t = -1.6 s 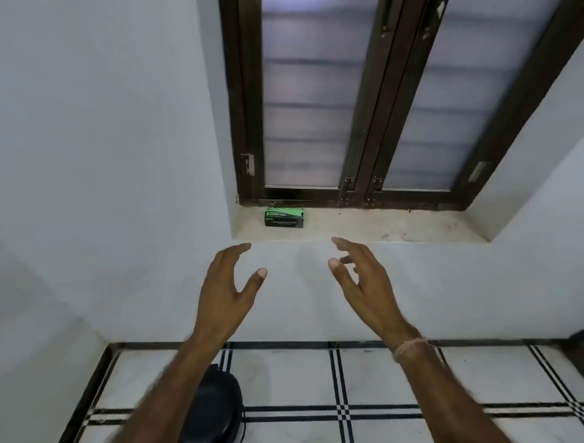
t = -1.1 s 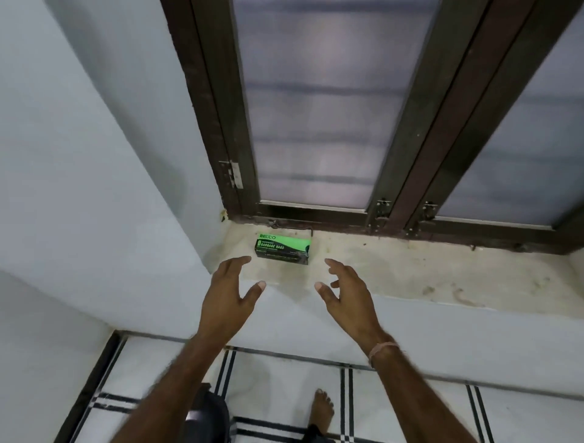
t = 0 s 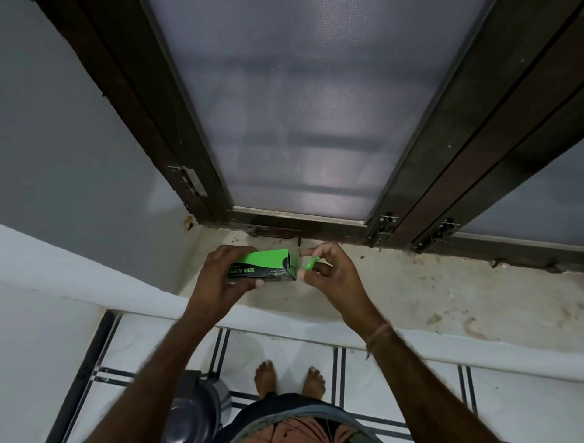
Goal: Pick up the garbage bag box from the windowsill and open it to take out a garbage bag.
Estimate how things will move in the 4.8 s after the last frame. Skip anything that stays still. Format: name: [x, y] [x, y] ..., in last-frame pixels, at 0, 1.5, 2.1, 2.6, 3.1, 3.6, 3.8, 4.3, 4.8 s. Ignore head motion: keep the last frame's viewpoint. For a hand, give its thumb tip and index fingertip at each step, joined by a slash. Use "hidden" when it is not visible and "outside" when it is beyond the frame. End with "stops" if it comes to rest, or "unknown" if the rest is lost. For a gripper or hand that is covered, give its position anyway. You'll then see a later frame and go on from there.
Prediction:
green and black garbage bag box: [259, 265] [262, 280] [271, 280] [274, 283] [263, 276] [261, 270] [262, 271] [262, 276] [255, 270]
left hand: [263, 281]/[257, 253] [268, 300]/[259, 265] [276, 296]/[268, 267] [281, 303]/[272, 271] [269, 296]/[261, 263] [266, 289]/[261, 258] [269, 293]/[266, 260] [266, 295]/[266, 261] [260, 292]/[260, 256]
right hand: [301, 276]/[313, 261] [300, 286]/[306, 269] [306, 273]/[310, 263] [319, 261]/[326, 269] [315, 269]/[303, 280] [296, 280]/[299, 262] [299, 277]/[297, 262] [301, 274]/[303, 276] [299, 270]/[294, 263]

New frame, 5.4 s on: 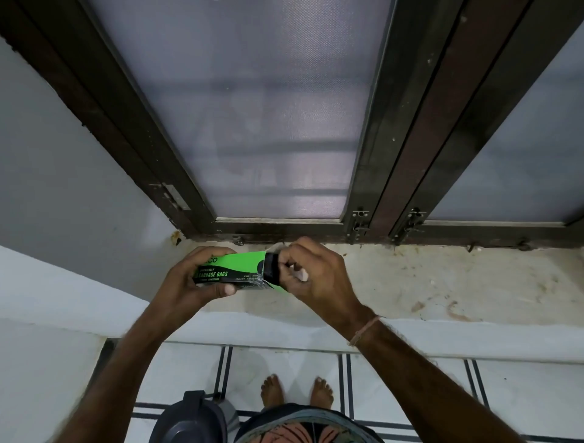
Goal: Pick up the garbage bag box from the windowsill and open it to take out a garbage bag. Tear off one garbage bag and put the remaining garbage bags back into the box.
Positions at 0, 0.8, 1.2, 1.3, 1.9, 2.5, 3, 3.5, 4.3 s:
roll of black garbage bags: [271, 267] [297, 267] [302, 265] [299, 264] [284, 285] [252, 311] [205, 322] [198, 336] [184, 343]
single black garbage bag: hidden hidden hidden hidden hidden [288, 301] [248, 318] [243, 323] [239, 328]
left hand: [235, 291]/[235, 258] [231, 282]/[226, 258] [240, 287]/[223, 251] [252, 274]/[236, 258] [273, 276]/[286, 266] [250, 284]/[271, 284] [211, 296]/[231, 290] [187, 303]/[214, 298] [181, 310]/[210, 307]
right hand: [285, 264]/[285, 262] [310, 265]/[311, 253] [320, 268]/[318, 259] [315, 270]/[316, 259] [288, 267]/[289, 266] [301, 273]/[297, 271] [236, 294]/[237, 293] [252, 290]/[236, 289] [254, 297]/[240, 298]

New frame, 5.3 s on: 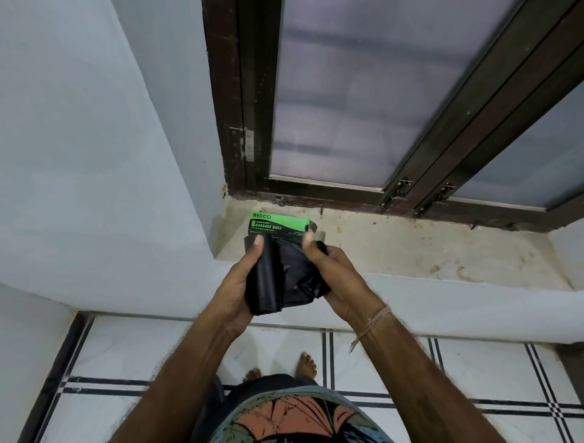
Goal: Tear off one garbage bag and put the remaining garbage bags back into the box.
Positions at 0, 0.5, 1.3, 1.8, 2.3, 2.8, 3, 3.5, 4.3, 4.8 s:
roll of black garbage bags: [264, 274] [264, 274] [262, 276] [265, 276] [267, 272] [264, 275] [266, 274] [281, 267] [313, 265] [322, 263]
single black garbage bag: [304, 273] [306, 270] [306, 273] [310, 275] [307, 269] [311, 272] [314, 270] [328, 259] [347, 260] [355, 262]
left hand: [264, 239]/[284, 244] [256, 238]/[280, 242] [253, 240]/[279, 243] [249, 239]/[275, 247] [253, 239]/[278, 242] [249, 240]/[276, 245] [249, 241]/[276, 245] [265, 232]/[285, 237] [299, 232]/[322, 236] [313, 227]/[335, 241]
right hand: [302, 237]/[286, 247] [308, 246]/[301, 249] [308, 247]/[299, 250] [301, 249]/[299, 259] [313, 242]/[299, 249] [303, 251]/[308, 249] [310, 249]/[310, 243] [322, 236]/[322, 244] [330, 237]/[332, 251] [337, 242]/[332, 249]

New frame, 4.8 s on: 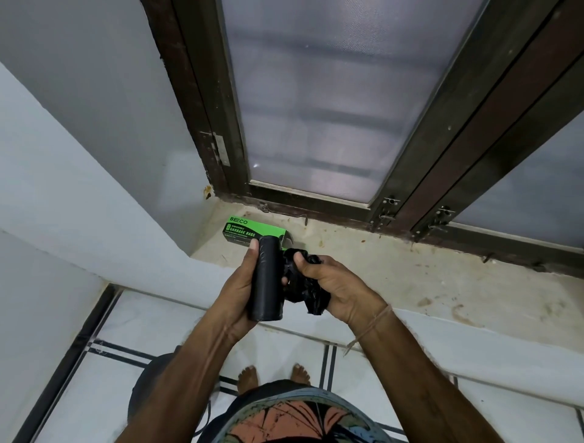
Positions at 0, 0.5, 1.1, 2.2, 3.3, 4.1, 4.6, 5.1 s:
green and black garbage bag box: [255, 232] [255, 232] [255, 232] [255, 232] [252, 225] [248, 230] [266, 237] [265, 234]
roll of black garbage bags: [266, 279] [270, 279] [265, 278] [252, 259] [307, 247] [302, 247] [305, 248] [294, 231]
single black garbage bag: [306, 283] [311, 286] [311, 273] [298, 309] [328, 293] [327, 289] [322, 286] [314, 269]
left hand: [259, 240]/[288, 257] [256, 241]/[289, 257] [250, 245]/[276, 256] [247, 229]/[254, 230] [266, 241]/[262, 215] [262, 249]/[266, 221] [265, 253]/[270, 226] [267, 251]/[265, 221]
right hand: [291, 258]/[283, 266] [303, 253]/[292, 266] [310, 239]/[306, 247] [269, 252]/[259, 266] [315, 250]/[315, 237] [307, 244]/[305, 236] [304, 240]/[300, 236] [305, 231]/[305, 225]

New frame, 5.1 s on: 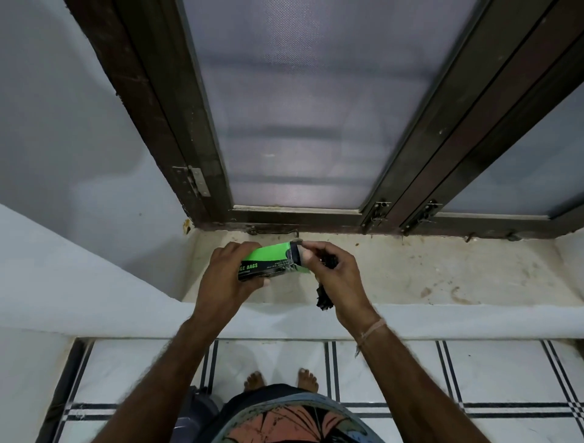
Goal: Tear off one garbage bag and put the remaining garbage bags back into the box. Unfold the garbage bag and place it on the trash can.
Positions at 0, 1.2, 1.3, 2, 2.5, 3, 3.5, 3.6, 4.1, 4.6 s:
green and black garbage bag box: [263, 261] [255, 267] [256, 267] [249, 262] [244, 267] [241, 271] stops
single black garbage bag: [325, 290] [327, 289] [325, 287] [295, 276] [300, 287] [270, 307] [264, 378] [269, 424] outside outside
left hand: [269, 279]/[260, 248] [263, 286]/[252, 254] [264, 286]/[254, 254] [261, 282]/[247, 254] [247, 285]/[235, 252] [275, 300]/[275, 303] [223, 372]/[244, 362] [219, 421]/[240, 403] outside outside
right hand: [308, 253]/[305, 246] [304, 254]/[298, 243] [296, 257]/[293, 245] [283, 269]/[277, 245] [298, 245]/[284, 253] [281, 266]/[258, 270] [291, 355]/[281, 363] [309, 378]/[291, 381] outside outside

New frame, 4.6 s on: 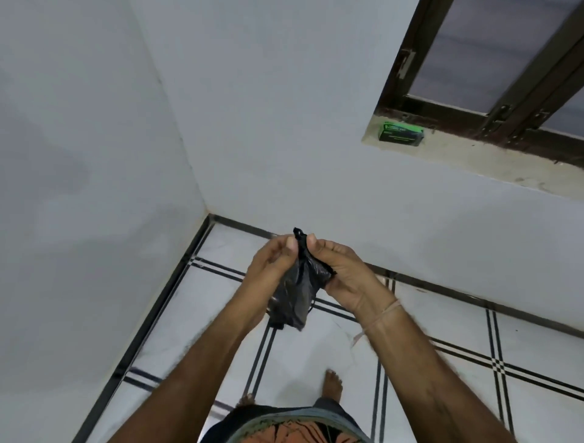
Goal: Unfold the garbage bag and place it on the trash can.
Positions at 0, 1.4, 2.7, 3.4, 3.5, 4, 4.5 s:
single black garbage bag: [297, 283] [302, 305] [316, 284] [312, 288] [311, 290] [306, 280] [299, 289]
left hand: [298, 243]/[305, 246] [303, 240]/[305, 250] [262, 221]/[294, 246] [313, 251]/[320, 257] [311, 252]/[319, 259] [262, 256]/[286, 262] [222, 253]/[254, 262]
right hand: [307, 238]/[297, 247] [316, 238]/[306, 250] [352, 219]/[333, 239] [316, 254]/[315, 265] [319, 256]/[320, 267] [351, 260]/[337, 262] [364, 261]/[354, 264]

